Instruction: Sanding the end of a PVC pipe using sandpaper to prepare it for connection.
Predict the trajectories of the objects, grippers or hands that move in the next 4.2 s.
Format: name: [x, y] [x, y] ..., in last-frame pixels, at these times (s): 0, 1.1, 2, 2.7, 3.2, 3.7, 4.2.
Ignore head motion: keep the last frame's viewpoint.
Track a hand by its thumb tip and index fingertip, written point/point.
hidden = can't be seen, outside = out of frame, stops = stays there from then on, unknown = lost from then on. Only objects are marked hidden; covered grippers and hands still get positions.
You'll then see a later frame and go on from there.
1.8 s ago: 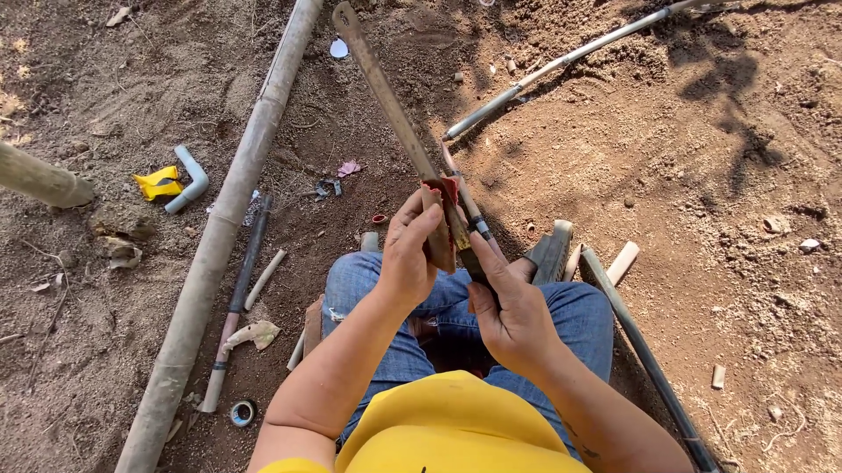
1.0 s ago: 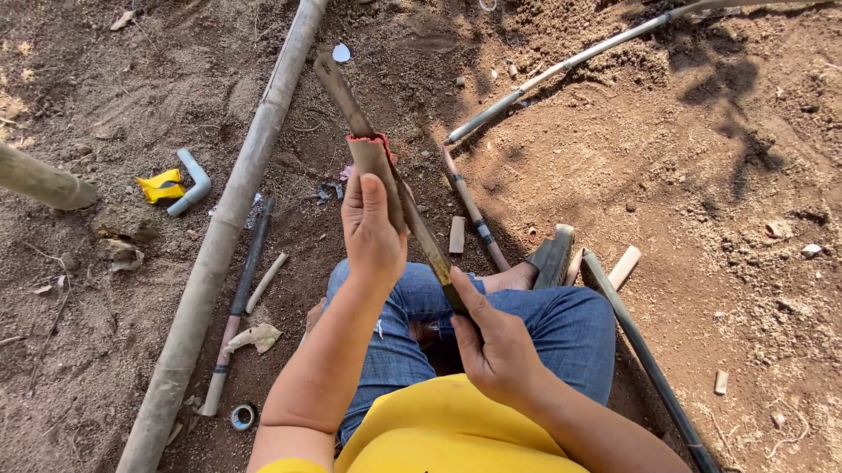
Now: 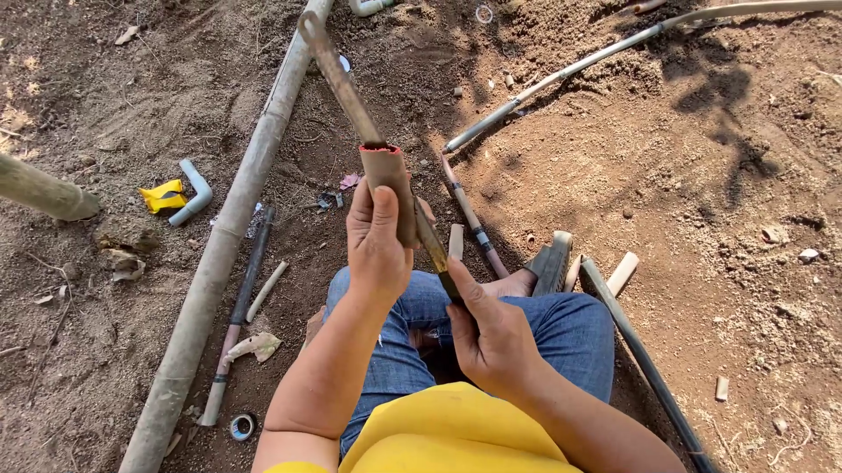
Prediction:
hacksaw blade with black taped handle: [382, 155] [367, 206] [378, 161] [346, 185] [367, 169] [365, 146] [359, 167]
folded red and tan sandpaper: [391, 187] [328, 169] [388, 193] [344, 186] [379, 196] [403, 221] [380, 206]
left hand: [383, 192]/[399, 170] [320, 174]/[342, 159] [377, 194]/[397, 177] [329, 195]/[352, 176] [376, 199]/[391, 177] [394, 226]/[414, 206] [374, 209]/[395, 187]
right hand: [458, 314]/[452, 260] [453, 340]/[444, 291] [453, 314]/[448, 266] [442, 331]/[435, 285] [449, 320]/[444, 269] [446, 314]/[443, 264] [448, 324]/[443, 276]

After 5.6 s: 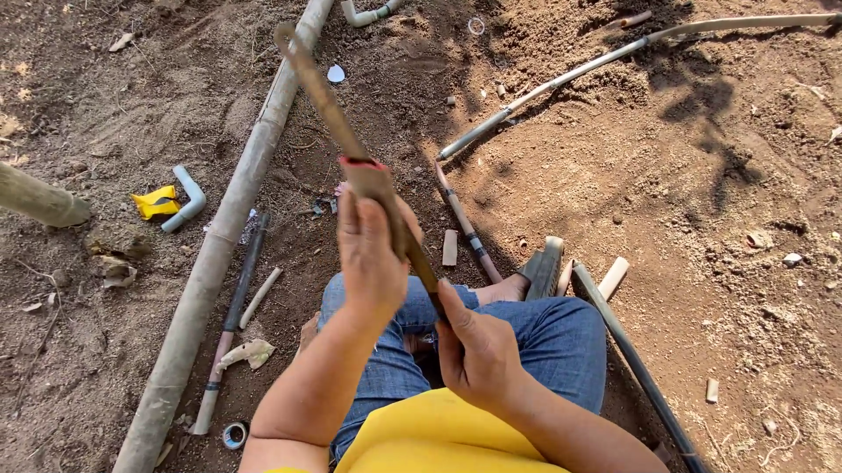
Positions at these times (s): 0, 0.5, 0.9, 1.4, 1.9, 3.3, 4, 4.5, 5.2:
hacksaw blade with black taped handle: [364, 171] [397, 141] [394, 138] [390, 143] [373, 172] [388, 180] [372, 187] [395, 194] [369, 200]
folded red and tan sandpaper: [376, 200] [422, 219] [424, 215] [416, 208] [376, 186] [389, 188] [368, 182] [390, 197] [378, 199]
left hand: [368, 202]/[389, 179] [412, 221]/[430, 212] [410, 215]/[428, 209] [402, 206]/[418, 202] [356, 184]/[381, 172] [372, 187]/[389, 178] [344, 179]/[376, 160] [369, 198]/[388, 186] [382, 214]/[402, 206]
right hand: [445, 323]/[442, 279] [457, 309]/[457, 261] [458, 309]/[459, 261] [456, 314]/[457, 266] [451, 331]/[451, 289] [452, 333]/[455, 287] [449, 338]/[450, 296] [450, 341]/[453, 296] [429, 346]/[434, 298]

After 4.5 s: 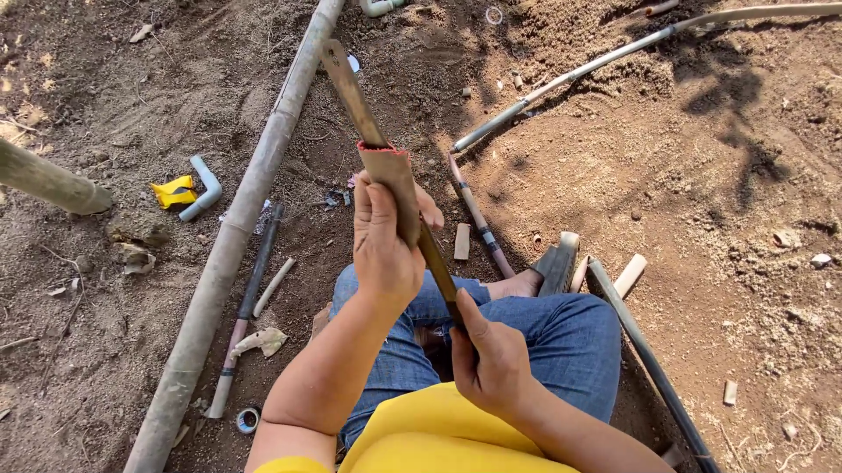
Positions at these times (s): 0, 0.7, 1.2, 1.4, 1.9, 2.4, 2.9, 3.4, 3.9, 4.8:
hacksaw blade with black taped handle: [400, 184] [373, 191] [387, 209] [379, 175] [331, 187] [393, 188] [401, 174] [355, 192] [306, 214] [353, 225]
folded red and tan sandpaper: [393, 188] [381, 190] [388, 204] [416, 227] [356, 209] [415, 228] [428, 236] [378, 230] [301, 202] [336, 202]
left hand: [373, 189]/[392, 176] [386, 205]/[407, 197] [365, 200]/[395, 181] [393, 228]/[420, 205] [331, 209]/[363, 180] [394, 225]/[413, 217] [408, 236]/[432, 219] [355, 224]/[383, 213] [276, 208]/[308, 182] [307, 192]/[337, 172]
right hand: [458, 332]/[461, 287] [437, 338]/[441, 289] [438, 337]/[447, 292] [439, 334]/[450, 281] [442, 353]/[440, 308] [457, 338]/[461, 296] [458, 328]/[461, 284] [433, 339]/[432, 298] [419, 354]/[413, 311] [438, 348]/[432, 310]

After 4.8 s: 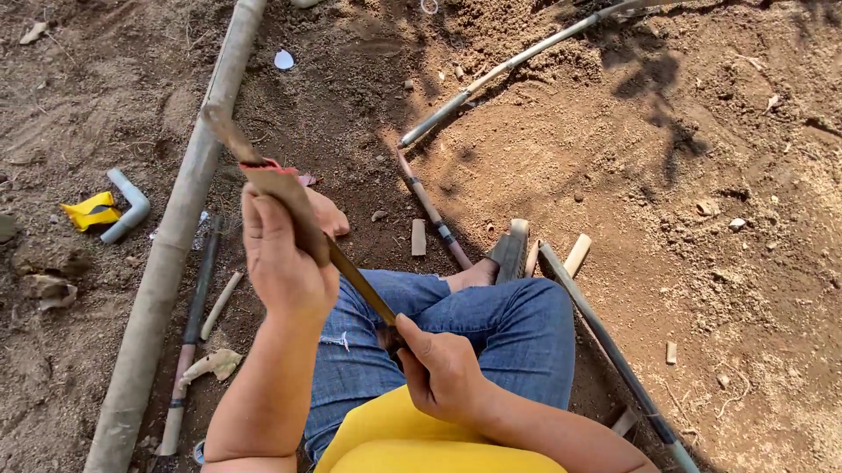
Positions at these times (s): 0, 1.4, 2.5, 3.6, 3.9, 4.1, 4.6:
hacksaw blade with black taped handle: [311, 231] [340, 250] [452, 133] [438, 153] [502, 143] [566, 150] [534, 133]
folded red and tan sandpaper: [291, 208] [270, 197] [433, 230] [434, 262] [443, 263] [449, 248] [473, 267]
left hand: [258, 199]/[290, 177] [257, 185]/[252, 139] [441, 239]/[438, 210] [433, 274]/[455, 224] [426, 249]/[420, 249] [445, 258]/[426, 275] [470, 319]/[465, 244]
right hand: [405, 351]/[397, 313] [432, 342]/[423, 304] [439, 271]/[444, 255] [468, 272]/[464, 268] [475, 273]/[481, 250] [470, 271]/[489, 243] [486, 266]/[490, 247]

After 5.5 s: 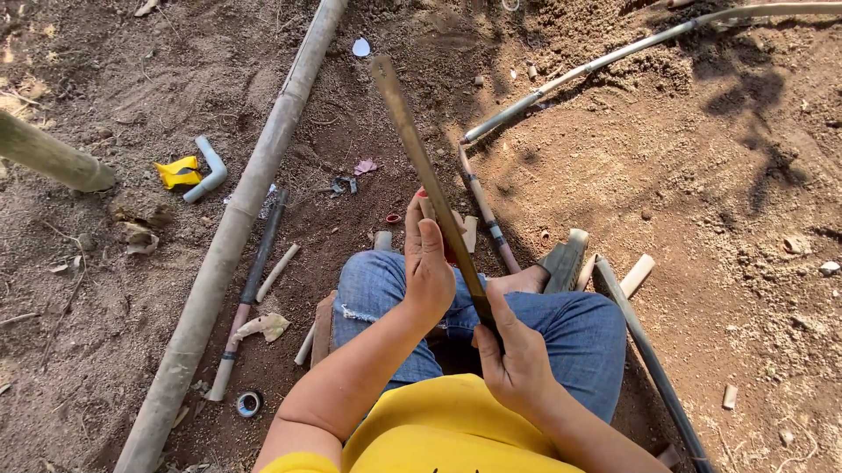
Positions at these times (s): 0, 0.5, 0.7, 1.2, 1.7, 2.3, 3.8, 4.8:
hacksaw blade with black taped handle: [435, 194] [436, 213] [433, 221] [435, 210] [461, 187] [458, 177] [446, 148] [452, 158]
folded red and tan sandpaper: [439, 226] [412, 207] [404, 204] [415, 211] [421, 215] [442, 217] [443, 222] [447, 231]
left hand: [423, 224]/[432, 187] [412, 212]/[398, 176] [405, 208]/[395, 174] [416, 212]/[406, 181] [431, 216]/[406, 170] [453, 225]/[446, 186] [446, 226]/[450, 199] [448, 232]/[451, 208]
right hand: [481, 334]/[491, 284] [475, 344]/[479, 297] [473, 347]/[476, 303] [476, 338]/[476, 292] [487, 331]/[497, 287] [489, 328]/[501, 277] [483, 311]/[492, 254] [482, 310]/[490, 254]

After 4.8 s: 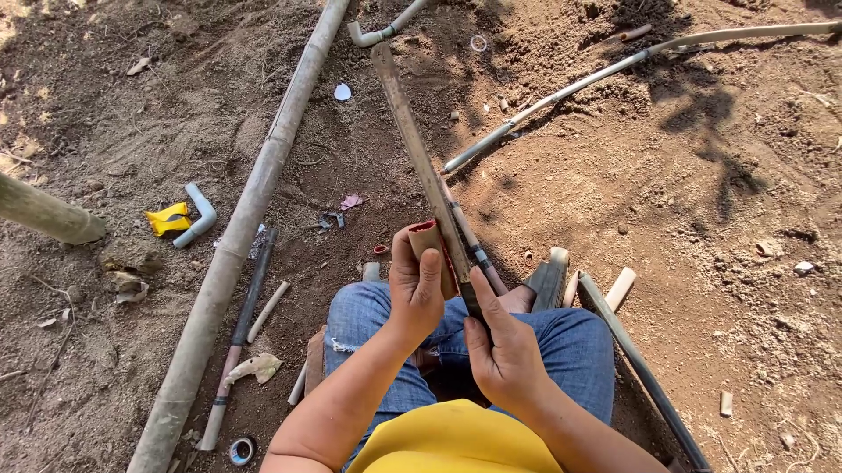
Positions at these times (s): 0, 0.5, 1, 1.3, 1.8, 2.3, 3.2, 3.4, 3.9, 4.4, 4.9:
hacksaw blade with black taped handle: [430, 185] [414, 189] [413, 185] [408, 192] [425, 183] [447, 214] [435, 277] [436, 275] [437, 271] [433, 273] [404, 268]
folded red and tan sandpaper: [432, 254] [418, 247] [420, 248] [416, 253] [417, 247] [376, 232] [340, 207] [348, 206] [342, 204] [358, 208] [353, 204]
left hand: [431, 254]/[434, 232] [418, 250]/[417, 219] [421, 255]/[419, 220] [405, 250]/[425, 220] [436, 253]/[418, 219] [388, 227]/[391, 209] [369, 227]/[344, 175] [390, 234]/[345, 174] [365, 227]/[343, 176] [372, 222]/[366, 174] [369, 234]/[360, 175]
right hand: [471, 328]/[473, 273] [468, 335]/[468, 281] [468, 334]/[470, 280] [465, 342]/[468, 290] [473, 340]/[477, 287] [482, 353]/[494, 297] [515, 383]/[509, 339] [514, 380]/[509, 337] [513, 380]/[509, 334] [509, 376]/[492, 361] [466, 376]/[448, 361]

